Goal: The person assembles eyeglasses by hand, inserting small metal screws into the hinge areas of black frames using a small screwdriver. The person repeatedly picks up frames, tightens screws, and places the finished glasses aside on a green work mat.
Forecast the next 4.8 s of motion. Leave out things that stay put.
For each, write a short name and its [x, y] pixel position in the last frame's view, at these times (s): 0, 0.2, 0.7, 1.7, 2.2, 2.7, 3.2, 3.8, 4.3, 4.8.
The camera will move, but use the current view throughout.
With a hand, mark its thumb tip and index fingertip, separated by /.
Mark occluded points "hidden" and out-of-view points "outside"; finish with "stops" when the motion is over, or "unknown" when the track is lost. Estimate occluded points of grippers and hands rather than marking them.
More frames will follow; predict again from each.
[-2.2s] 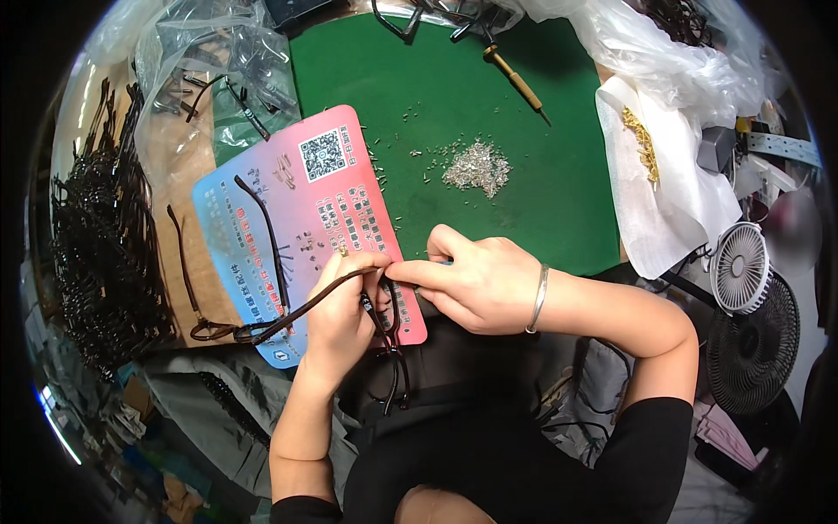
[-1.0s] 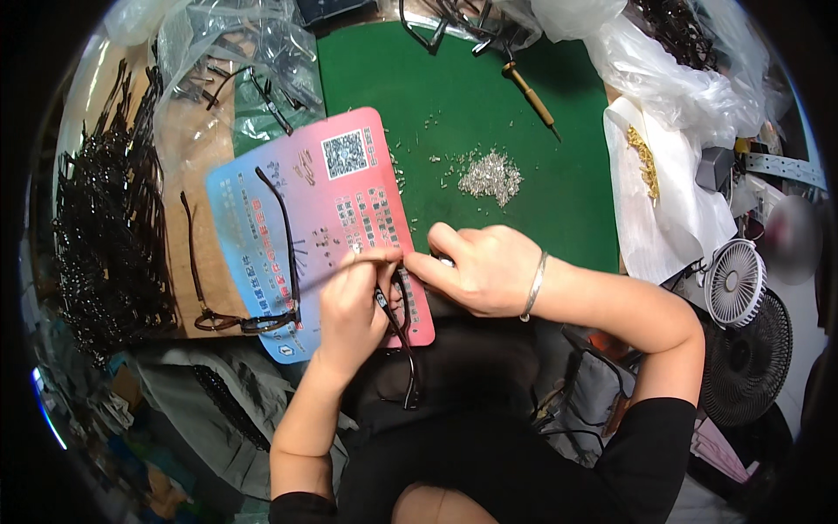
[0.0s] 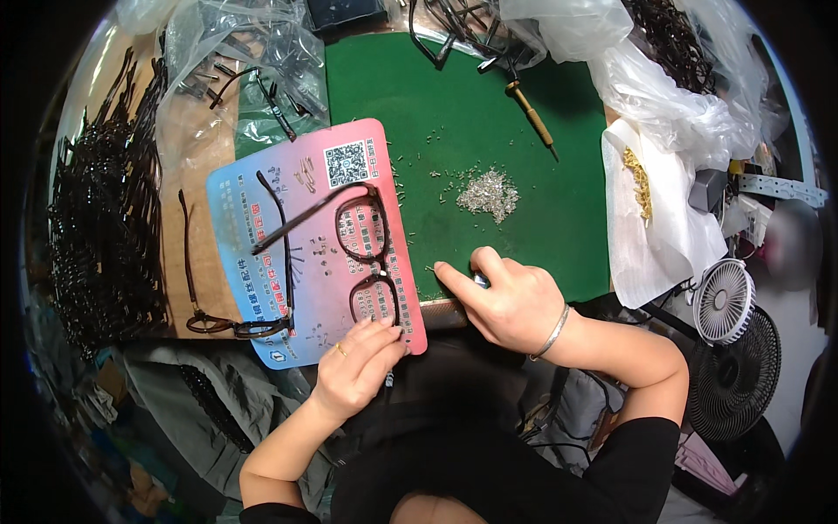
electric screwdriver with brass tip: [479, 279] [472, 282] [489, 290] [452, 320] [443, 314] [444, 297] [456, 290] [466, 294] [627, 160] [626, 176]
dark brown eyeglasses: [376, 266] [372, 257] [372, 256] [382, 256] [386, 254] [391, 429] [283, 308] [252, 316] stops
dark temple arm: [279, 114] [279, 114] [279, 114] [279, 114] [279, 114] [279, 114] [279, 114] [289, 115] [350, 329] [391, 325]
left hand: [398, 351]/[400, 343] [393, 339]/[396, 333] [397, 337]/[399, 331] [391, 327]/[388, 329] [401, 331]/[387, 332] [426, 424]/[400, 414] [299, 320]/[281, 297] [272, 116]/[282, 103] [376, 328]/[359, 319] [402, 331]/[400, 310]
right hand: [472, 299]/[445, 269] [471, 299]/[437, 268] [473, 309]/[448, 282] [443, 342]/[414, 325] [437, 335]/[419, 312] [455, 312]/[439, 280] [461, 303]/[450, 274] [465, 311]/[459, 282] [625, 171]/[633, 160] [620, 187]/[627, 185]

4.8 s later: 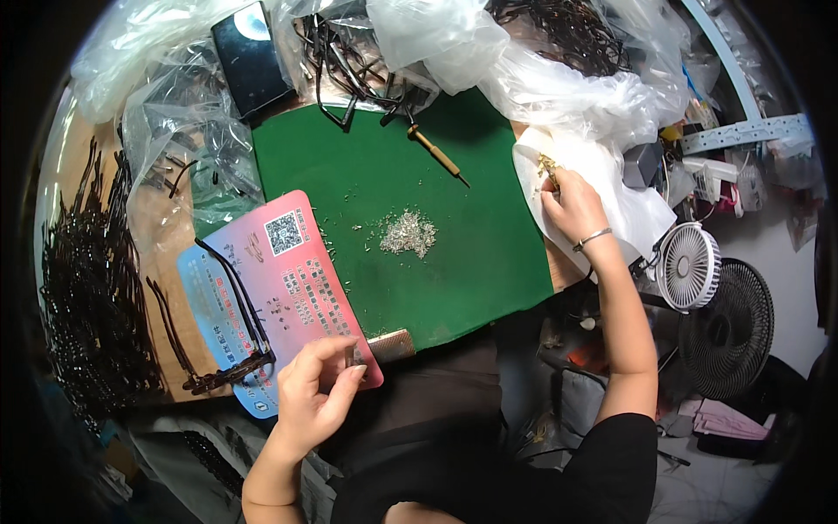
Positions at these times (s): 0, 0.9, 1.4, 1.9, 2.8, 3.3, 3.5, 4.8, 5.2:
electric screwdriver with brass tip: [551, 178] [435, 327] [428, 329] [420, 327] [458, 282] [455, 283] [447, 289] [377, 340] [382, 338]
dark temple arm: [343, 363] [394, 370] [388, 365] [379, 366] [352, 344] [348, 340] [349, 340] [356, 336] [347, 335]
left hand: [355, 367]/[349, 349] [399, 378]/[405, 347] [391, 373]/[401, 347] [373, 371]/[380, 343] [357, 345]/[358, 323] [348, 345]/[351, 321] [352, 345]/[352, 322] [355, 336]/[350, 314] [342, 331]/[337, 307]
right hand: [547, 191]/[554, 186] [401, 343]/[403, 333] [389, 346]/[392, 339] [408, 347]/[404, 301] [448, 299]/[426, 269] [449, 301]/[421, 270] [431, 322]/[404, 294] [379, 349]/[369, 334] [388, 352]/[374, 330]

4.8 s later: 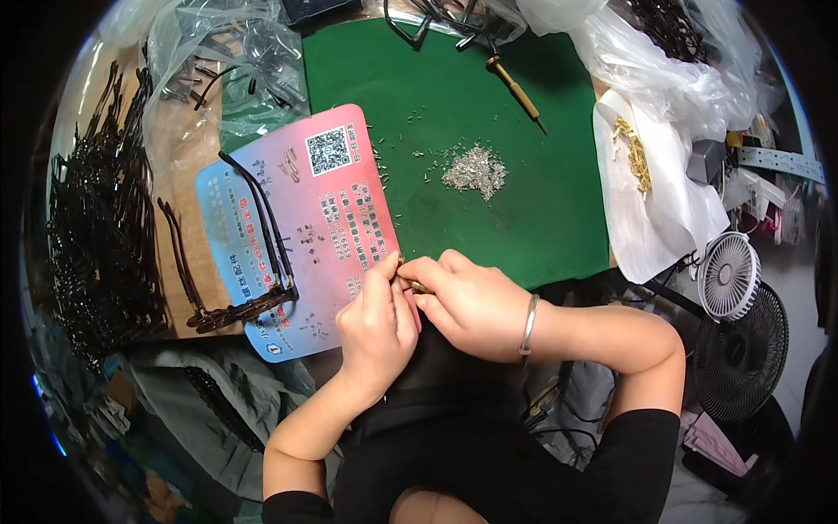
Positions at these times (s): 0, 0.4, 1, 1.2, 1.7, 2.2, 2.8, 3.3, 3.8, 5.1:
electric screwdriver with brass tip: [420, 287] [429, 286] [478, 254] [480, 258] [489, 259] [635, 149] [511, 265] [504, 274] [472, 265] [510, 232]
dark temple arm: [397, 280] [388, 277] [330, 160] [316, 128] [337, 139] [380, 164] [413, 326] [415, 323] [412, 328] hidden
dark temple arm: [423, 29] [423, 29] [423, 29] [413, 30] [417, 98] [426, 287] [439, 303] [451, 300] [443, 308] [390, 280]
left hand: [396, 280]/[394, 254] [382, 272]/[380, 243] [402, 127]/[400, 120] [389, 75]/[410, 42] [413, 43]/[401, 26] [404, 314]/[399, 231] [436, 317]/[448, 283] [444, 310]/[455, 284] [435, 320]/[446, 302] [386, 289]/[394, 258]
right hand: [422, 298]/[411, 279] [433, 303]/[419, 276] [471, 266]/[462, 234] [473, 272]/[466, 242] [476, 273]/[470, 246] [613, 154]/[616, 155] [465, 278]/[473, 262] [451, 279]/[460, 270] [443, 284]/[445, 286] [495, 252]/[477, 210]

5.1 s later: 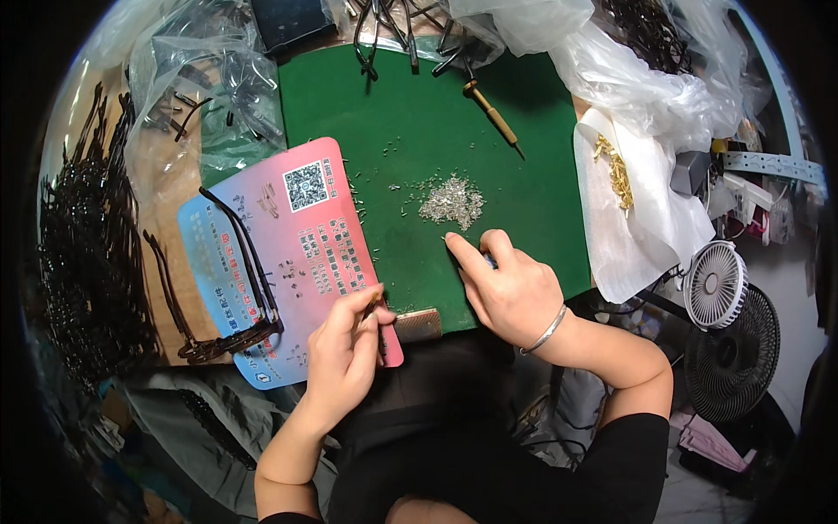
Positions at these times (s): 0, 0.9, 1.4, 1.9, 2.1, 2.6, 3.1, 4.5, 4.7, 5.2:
electric screwdriver with brass tip: [488, 259] [405, 318] [418, 316] [396, 318] [400, 310] [434, 277] [481, 235] [625, 178] [557, 90] [458, 327]
dark temple arm: hidden [374, 327] [376, 326] [379, 323] [378, 320] [346, 393] hidden [309, 384] [325, 276] [328, 364]
dark temple arm: [371, 312] [379, 300] [377, 297] [376, 296] [376, 295] [342, 286] [348, 284] [330, 323] [342, 337] [301, 322]
dark brown eyeglass frame front: hidden hidden hidden hidden hidden hidden hidden [607, 100] [603, 82] [396, 313]
left hand: [367, 319]/[375, 289] [379, 320]/[372, 282] [377, 317]/[371, 276] [377, 316]/[371, 274] [377, 315]/[370, 273] [347, 294]/[358, 276] [343, 283]/[360, 270] [355, 305]/[357, 303] [356, 294]/[356, 299] [325, 291]/[321, 288]
right hand: [475, 278]/[455, 239] [413, 337]/[401, 311] [404, 326]/[384, 304] [406, 331]/[391, 303] [399, 322]/[385, 297] [437, 300]/[429, 264] [465, 244]/[464, 235] [607, 106]/[620, 104] [552, 99]/[570, 90] [437, 357]/[428, 344]

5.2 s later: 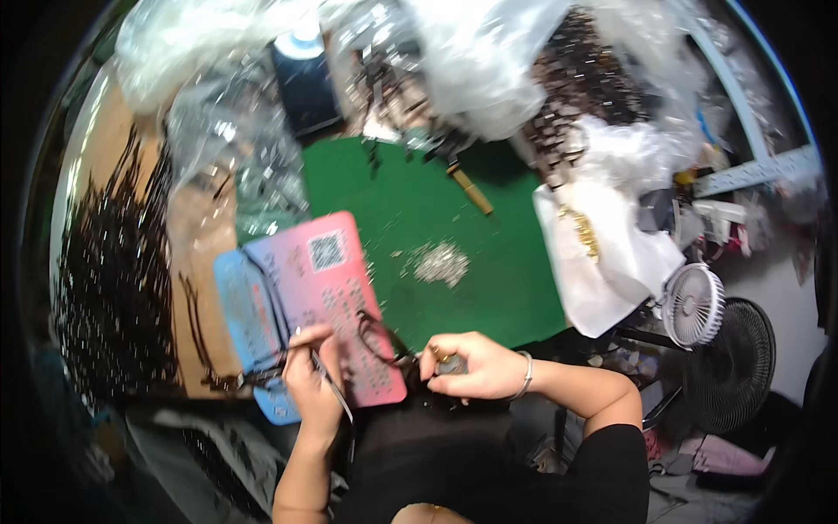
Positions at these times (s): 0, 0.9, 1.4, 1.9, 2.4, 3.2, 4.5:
electric screwdriver with brass tip: [450, 364] [436, 326] [441, 328] [436, 324] [419, 340] [412, 333] [457, 341]
dark temple arm: [340, 400] [349, 406] [337, 394] [334, 386] [313, 352] [337, 338] [298, 299]
dark temple arm: [318, 363] [367, 391] [369, 383] [370, 381] [359, 386] [367, 383] [383, 456]
dark brown eyeglass frame front: [399, 354] [373, 391] [383, 397] [383, 394] [377, 404] [381, 399] [359, 332]
left hand: [339, 338]/[336, 335] [358, 347]/[363, 336] [366, 348]/[367, 332] [366, 340]/[370, 331] [363, 342]/[367, 333] [363, 335]/[367, 331] [387, 401]/[387, 391]
right hand: [434, 389]/[426, 379] [422, 356]/[404, 312] [432, 341]/[407, 318] [431, 341]/[401, 312] [409, 360]/[385, 343] [413, 348]/[382, 331] [454, 355]/[428, 340]

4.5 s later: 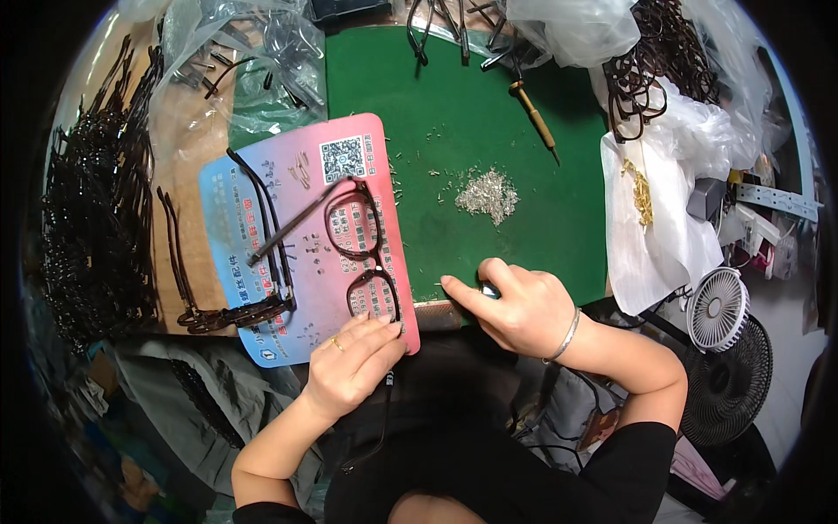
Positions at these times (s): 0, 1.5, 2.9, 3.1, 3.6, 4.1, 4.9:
electric screwdriver with brass tip: [488, 290] [438, 309] [459, 283] [435, 279] [460, 276] [483, 273] [577, 252]
dark temple arm: [299, 219] [300, 171] [278, 213] stops
dark temple arm: [385, 419] [366, 402] [179, 251] stops
dark brown eyeglass frame front: [371, 263] [373, 249] [240, 306] stops
pink and blue printed pad: [308, 238] [308, 238] [314, 242] [286, 243] [318, 243] stops
left hand: [395, 351]/[398, 340] [396, 324]/[389, 324] [371, 337]/[371, 297] [332, 359]/[323, 318] [371, 343]/[385, 314] [312, 298]/[317, 263] [184, 140]/[192, 98]
right hand: [481, 305]/[455, 283] [441, 328]/[415, 310] [452, 294]/[450, 273] [433, 300]/[426, 262] [427, 280]/[417, 232] [460, 288]/[460, 255] [555, 253]/[558, 242]

